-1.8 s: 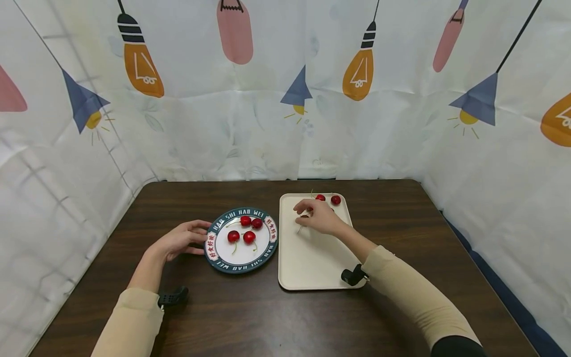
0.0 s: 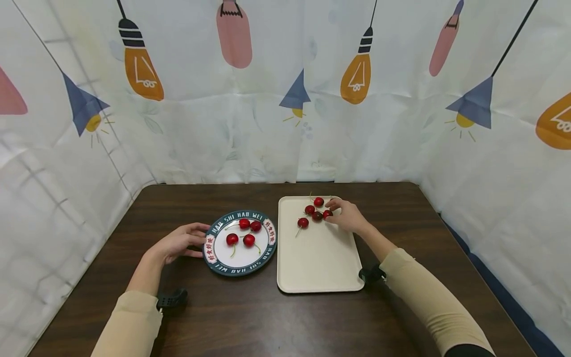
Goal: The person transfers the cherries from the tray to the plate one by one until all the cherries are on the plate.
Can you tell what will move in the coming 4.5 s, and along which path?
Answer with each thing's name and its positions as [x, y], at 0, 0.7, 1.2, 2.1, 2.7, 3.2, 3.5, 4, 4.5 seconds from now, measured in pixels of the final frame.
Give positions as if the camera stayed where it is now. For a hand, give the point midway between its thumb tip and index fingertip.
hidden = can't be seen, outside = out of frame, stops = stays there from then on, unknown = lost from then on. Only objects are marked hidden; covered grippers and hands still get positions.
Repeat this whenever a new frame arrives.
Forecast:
red cherry: [327, 214] [327, 214] [325, 210] [307, 213] [296, 218] [286, 221] [280, 222] [272, 227] [265, 230]
right hand: [318, 214] [317, 216] [316, 211] [298, 214] [286, 220] [275, 223] [269, 226] [260, 229] [253, 233]

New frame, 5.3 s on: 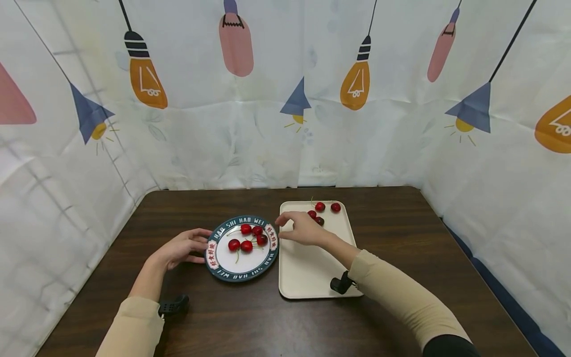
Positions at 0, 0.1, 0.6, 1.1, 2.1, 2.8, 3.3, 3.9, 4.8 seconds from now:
dark red cherry: [335, 207] [335, 207] [335, 207] [335, 207] [336, 207] [334, 208] [334, 206] [332, 205] [319, 208]
right hand: [269, 231] [272, 230] [296, 224] [319, 210] [327, 207] [325, 209] [325, 207] [323, 206] [309, 210]

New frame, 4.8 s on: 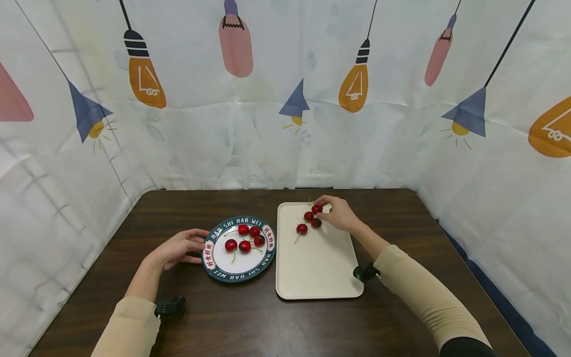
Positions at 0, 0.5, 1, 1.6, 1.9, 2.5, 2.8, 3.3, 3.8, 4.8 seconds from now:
dark red cherry: [317, 209] [309, 213] [297, 218] [285, 226] [279, 229] [269, 236] [265, 241] [255, 250] stops
right hand: [307, 211] [299, 215] [288, 220] [274, 229] [268, 233] [258, 240] [253, 244] [250, 246] [258, 241] [284, 232]

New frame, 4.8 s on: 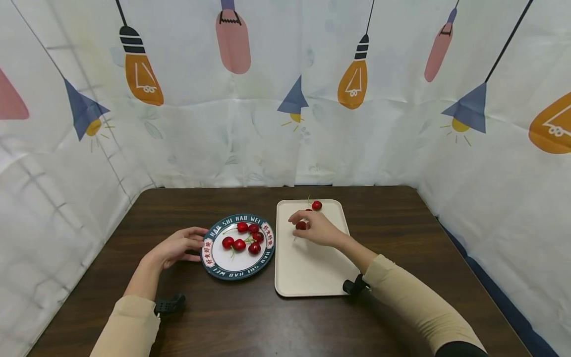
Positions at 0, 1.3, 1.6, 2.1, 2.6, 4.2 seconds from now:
dark red cherry: [315, 220] [315, 220] [315, 219] [314, 220] [314, 219] [295, 217]
right hand: [283, 230] [306, 220] [307, 220] [306, 222] [307, 221] [286, 219]

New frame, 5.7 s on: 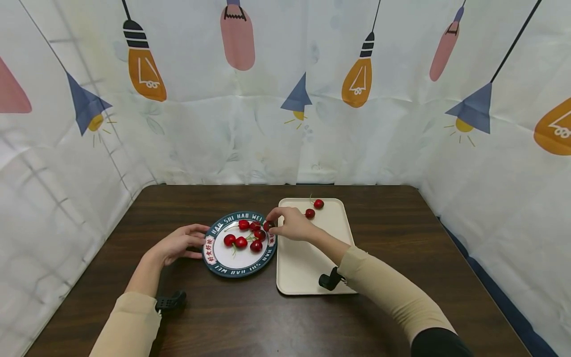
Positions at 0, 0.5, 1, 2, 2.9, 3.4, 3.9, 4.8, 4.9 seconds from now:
dark red cherry: [269, 226] [259, 229] [250, 234] stops
right hand: [258, 228] [249, 230] [244, 231] [280, 220] [300, 212] [307, 207] stops

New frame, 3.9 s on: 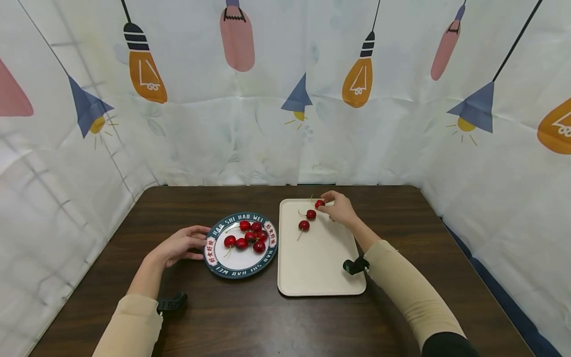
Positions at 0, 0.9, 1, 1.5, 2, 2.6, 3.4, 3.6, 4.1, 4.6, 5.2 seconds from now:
red cherry: [319, 204] [320, 204] [320, 204] [321, 204] [320, 202] [309, 204] [291, 214] [285, 218] [270, 230] [260, 236] [254, 236]
right hand: [311, 203] [310, 204] [310, 205] [311, 206] [310, 203] [300, 205] [281, 217] [276, 220] [259, 231] [248, 238] [243, 238]

